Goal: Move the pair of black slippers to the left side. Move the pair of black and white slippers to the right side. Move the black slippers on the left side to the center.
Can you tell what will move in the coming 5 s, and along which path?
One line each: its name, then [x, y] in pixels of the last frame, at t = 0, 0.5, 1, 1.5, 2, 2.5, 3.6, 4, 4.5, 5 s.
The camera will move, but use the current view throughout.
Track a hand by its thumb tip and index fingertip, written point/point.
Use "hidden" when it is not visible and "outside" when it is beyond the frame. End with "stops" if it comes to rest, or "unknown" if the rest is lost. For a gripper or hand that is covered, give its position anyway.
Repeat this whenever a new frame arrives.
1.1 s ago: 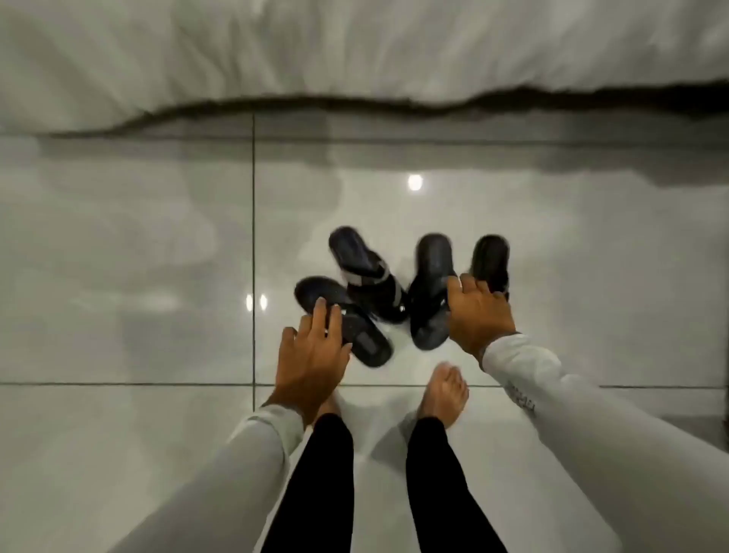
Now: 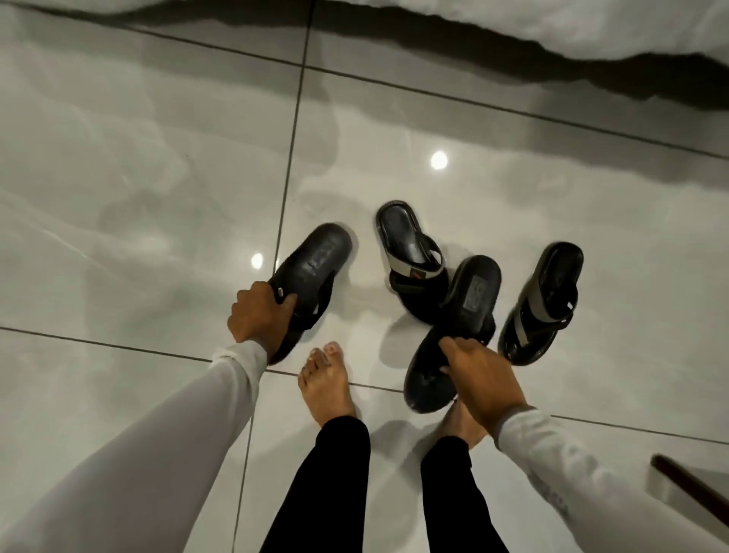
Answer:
black flip-flop: [305, 287] [288, 281] [284, 282] [284, 282] [284, 282] [284, 282] [284, 282] [284, 282] [284, 282] [287, 271]
black flip-flop: [453, 331] [344, 280] stops
black slipper with white straps: [412, 261] [412, 261] [417, 262] [493, 288] [536, 285] [523, 290] [626, 230] [620, 237] stops
black slipper with white straps: [542, 303] [542, 303] [546, 303] [546, 305] [571, 299] [563, 297] [678, 231] [668, 249] stops
left hand: [294, 295]/[269, 301] [267, 291]/[265, 316] [439, 290]/[429, 260] [504, 311]/[500, 299] [572, 307]/[573, 283] [548, 307]/[547, 253] [672, 256]/[657, 193] [612, 296]/[587, 233] [422, 313]/[380, 257] [297, 313]/[299, 301]
right hand: [442, 368]/[442, 350] [374, 340]/[358, 318] [540, 340]/[541, 311] [585, 326]/[567, 307] [630, 335]/[621, 298] [599, 308]/[596, 300] outside [657, 284]/[673, 229] [464, 291]/[469, 233] [356, 326]/[348, 292]

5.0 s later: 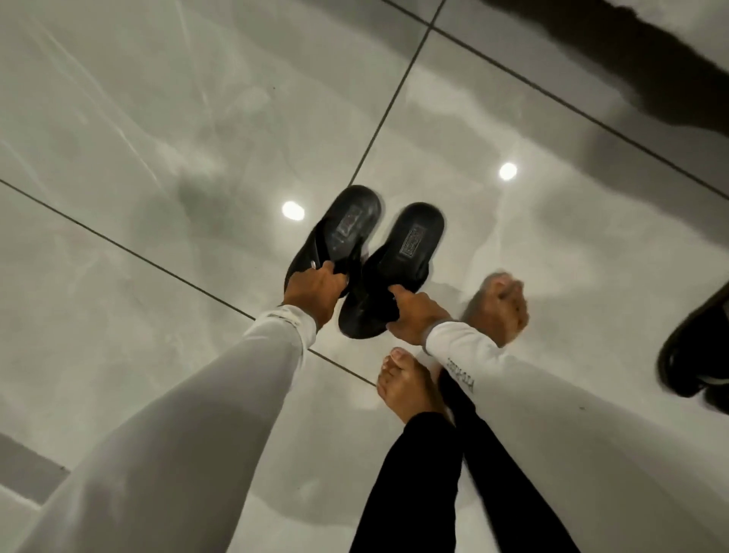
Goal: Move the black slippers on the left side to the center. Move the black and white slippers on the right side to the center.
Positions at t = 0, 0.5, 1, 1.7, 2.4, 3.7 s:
black flip-flop: [335, 243] [336, 247] [383, 203] [427, 151] [423, 164] [423, 164]
black flip-flop: [392, 269] [429, 262] [449, 238] [490, 176] stops
black slipper with white straps: [697, 344] [697, 344] [697, 344] [697, 344] [697, 344] [715, 321]
black slipper with white straps: [719, 395] [719, 395] [719, 395] [719, 395] [719, 395] outside
left hand: [334, 292]/[338, 280] [340, 287]/[343, 280] [387, 244]/[390, 227] [434, 187]/[434, 173] [475, 226]/[482, 192] outside
right hand: [389, 327]/[391, 287] [439, 290]/[443, 287] [464, 269]/[468, 263] [501, 209]/[501, 200] [561, 252]/[577, 214] outside

